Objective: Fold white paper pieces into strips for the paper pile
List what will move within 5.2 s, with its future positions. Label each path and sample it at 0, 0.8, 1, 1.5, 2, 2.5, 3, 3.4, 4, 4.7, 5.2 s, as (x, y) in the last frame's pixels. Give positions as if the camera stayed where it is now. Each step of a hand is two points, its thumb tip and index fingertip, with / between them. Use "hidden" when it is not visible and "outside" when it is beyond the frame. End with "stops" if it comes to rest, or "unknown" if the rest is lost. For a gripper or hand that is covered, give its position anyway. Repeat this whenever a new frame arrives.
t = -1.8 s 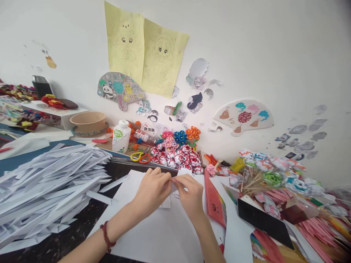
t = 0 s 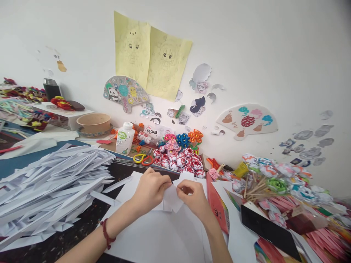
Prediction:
white paper piece: (174, 197) (177, 181) (181, 179) (182, 181) (179, 180) (177, 194) (169, 208) (169, 211) (170, 215) (171, 199) (171, 200)
left hand: (167, 182)/(169, 188) (172, 174)/(174, 180) (178, 183)/(177, 174) (179, 186)/(180, 179) (168, 174)/(168, 180) (176, 180)/(176, 181) (176, 185)/(175, 186) (174, 185)/(175, 189) (176, 186)/(175, 191) (174, 178)/(173, 183) (174, 178)/(171, 183)
right hand: (180, 190)/(177, 194) (178, 187)/(178, 170) (181, 184)/(180, 171) (182, 183)/(178, 173) (189, 179)/(184, 182) (182, 184)/(179, 182) (180, 186)/(177, 190) (178, 187)/(176, 192) (178, 187)/(175, 192) (180, 184)/(180, 188) (182, 182)/(182, 188)

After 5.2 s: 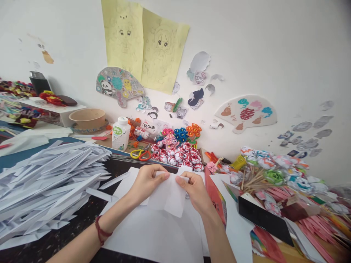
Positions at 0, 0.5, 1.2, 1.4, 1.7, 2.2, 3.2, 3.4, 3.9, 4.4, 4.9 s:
white paper piece: (168, 195) (173, 187) (181, 177) (179, 175) (180, 172) (186, 170) (189, 174) (185, 176) stops
small white paper half: hidden hidden (162, 173) (162, 175) (165, 170) (162, 165) hidden hidden hidden hidden hidden
white paper piece: hidden hidden hidden hidden hidden (159, 190) (159, 190) (159, 190) (163, 185) (161, 179) (168, 182)
left hand: (170, 173)/(168, 178) (168, 168)/(166, 171) (167, 168)/(163, 175) (166, 167)/(164, 173) (169, 171)/(167, 176) (164, 167)/(160, 174) (161, 184)/(159, 177) (155, 205)/(159, 184) (158, 203)/(158, 191) (154, 186)/(154, 191) (161, 162)/(160, 166)
right hand: (179, 177)/(179, 182) (178, 180)/(173, 175) (183, 173)/(178, 170) (181, 175)/(176, 169) (181, 174)/(178, 171) (186, 172)/(182, 169) (191, 173)/(192, 184) (201, 176)/(199, 176) (186, 177)/(183, 175) (185, 177)/(181, 176) (179, 173)/(171, 175)

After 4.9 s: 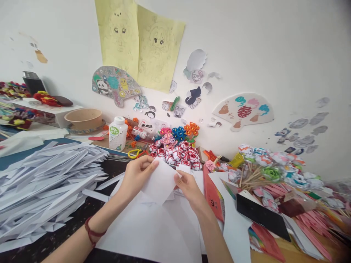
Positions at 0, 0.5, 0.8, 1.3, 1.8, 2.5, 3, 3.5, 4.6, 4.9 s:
white paper piece: (160, 182) (172, 177) (172, 177) (164, 182) (166, 177) (180, 173) (170, 183) (167, 183) (169, 189) (168, 192)
left hand: (158, 162)/(157, 165) (163, 171)/(167, 165) (168, 169)/(174, 165) (173, 177)/(174, 171) (165, 169)/(169, 165) (161, 181)/(177, 174) (169, 174)/(173, 172) (168, 172)/(172, 169) (167, 171)/(165, 181) (167, 172)/(162, 184)
right hand: (176, 172)/(169, 174) (180, 169)/(178, 175) (179, 170)/(177, 176) (178, 171)/(174, 169) (180, 171)/(176, 167) (187, 167)/(180, 167) (176, 173)/(174, 180) (176, 174)/(174, 177) (175, 176)/(176, 182) (175, 177)/(175, 183)

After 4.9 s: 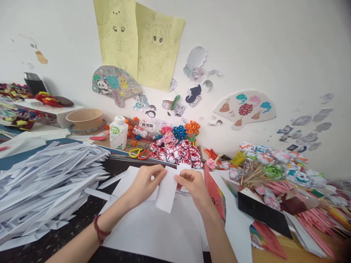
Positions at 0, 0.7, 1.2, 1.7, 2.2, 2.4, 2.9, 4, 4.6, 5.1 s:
white paper piece: (167, 189) (180, 184) (175, 191) (168, 197) (177, 183) (179, 179) (181, 176) (168, 183) (171, 170) (173, 179)
left hand: (167, 170)/(163, 182) (174, 180)/(168, 192) (172, 175)/(172, 183) (170, 177)/(169, 185) (169, 179)/(168, 186) (168, 180)/(168, 187) (169, 169)/(171, 172) (161, 172)/(164, 176) (166, 169)/(172, 170) (168, 175)/(166, 180)
right hand: (176, 176)/(176, 182) (191, 166)/(188, 167) (179, 170)/(177, 171) (174, 173)/(173, 175) (184, 171)/(181, 172) (192, 168)/(189, 168) (196, 166)/(194, 168) (179, 182)/(178, 186) (167, 175)/(170, 162) (176, 172)/(173, 178)

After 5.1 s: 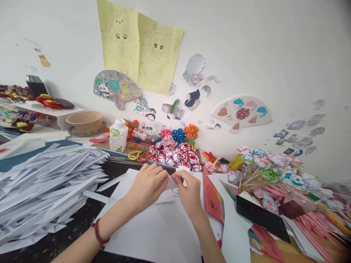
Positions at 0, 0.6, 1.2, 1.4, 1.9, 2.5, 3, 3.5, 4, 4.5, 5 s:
white paper piece: (172, 182) (177, 184) (175, 180) (166, 189) (160, 182) (167, 177) (165, 172) (168, 177) (164, 195) (160, 206) (161, 207)
left hand: (167, 178)/(165, 182) (164, 184)/(163, 190) (166, 171)/(165, 176) (163, 172)/(161, 179) (153, 162)/(152, 168) (165, 169)/(166, 165) (166, 174)/(165, 162) (160, 169)/(163, 173) (165, 173)/(165, 176) (167, 180)/(168, 183) (168, 178)/(168, 182)
right hand: (175, 174)/(172, 180) (191, 175)/(184, 178) (187, 171)/(183, 176) (172, 181)/(169, 186) (180, 187)/(179, 194) (164, 181)/(168, 163) (168, 179)/(163, 164) (174, 175)/(169, 168) (172, 178)/(168, 178) (171, 181)/(168, 185) (171, 179)/(168, 184)

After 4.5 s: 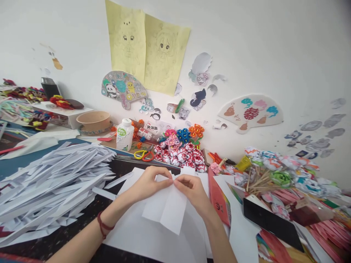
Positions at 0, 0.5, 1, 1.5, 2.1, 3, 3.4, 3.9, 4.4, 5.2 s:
white paper piece: (166, 205) (167, 207) (172, 197) (175, 187) (187, 184) (189, 174) (183, 175) (184, 173) (188, 183) (187, 189)
small white paper half: hidden hidden hidden hidden (168, 181) (166, 168) (168, 171) hidden hidden hidden
white paper piece: hidden hidden hidden hidden hidden (164, 193) (164, 193) (164, 193) (164, 193) (173, 175)
left hand: (173, 180)/(174, 184) (174, 178)/(174, 182) (174, 175)/(174, 178) (171, 172)/(166, 178) (170, 169)/(168, 173) (167, 167)/(164, 173) (169, 169)/(168, 174) (167, 173)/(168, 174) (167, 202)/(164, 193) (164, 165)/(161, 172)
right hand: (177, 181)/(174, 186) (177, 180)/(174, 184) (179, 179)/(176, 178) (182, 176)/(179, 176) (188, 173)/(184, 173) (187, 173)/(185, 174) (185, 172)/(187, 186) (187, 172)/(190, 184) (196, 174)/(195, 174) (182, 174)/(184, 184)

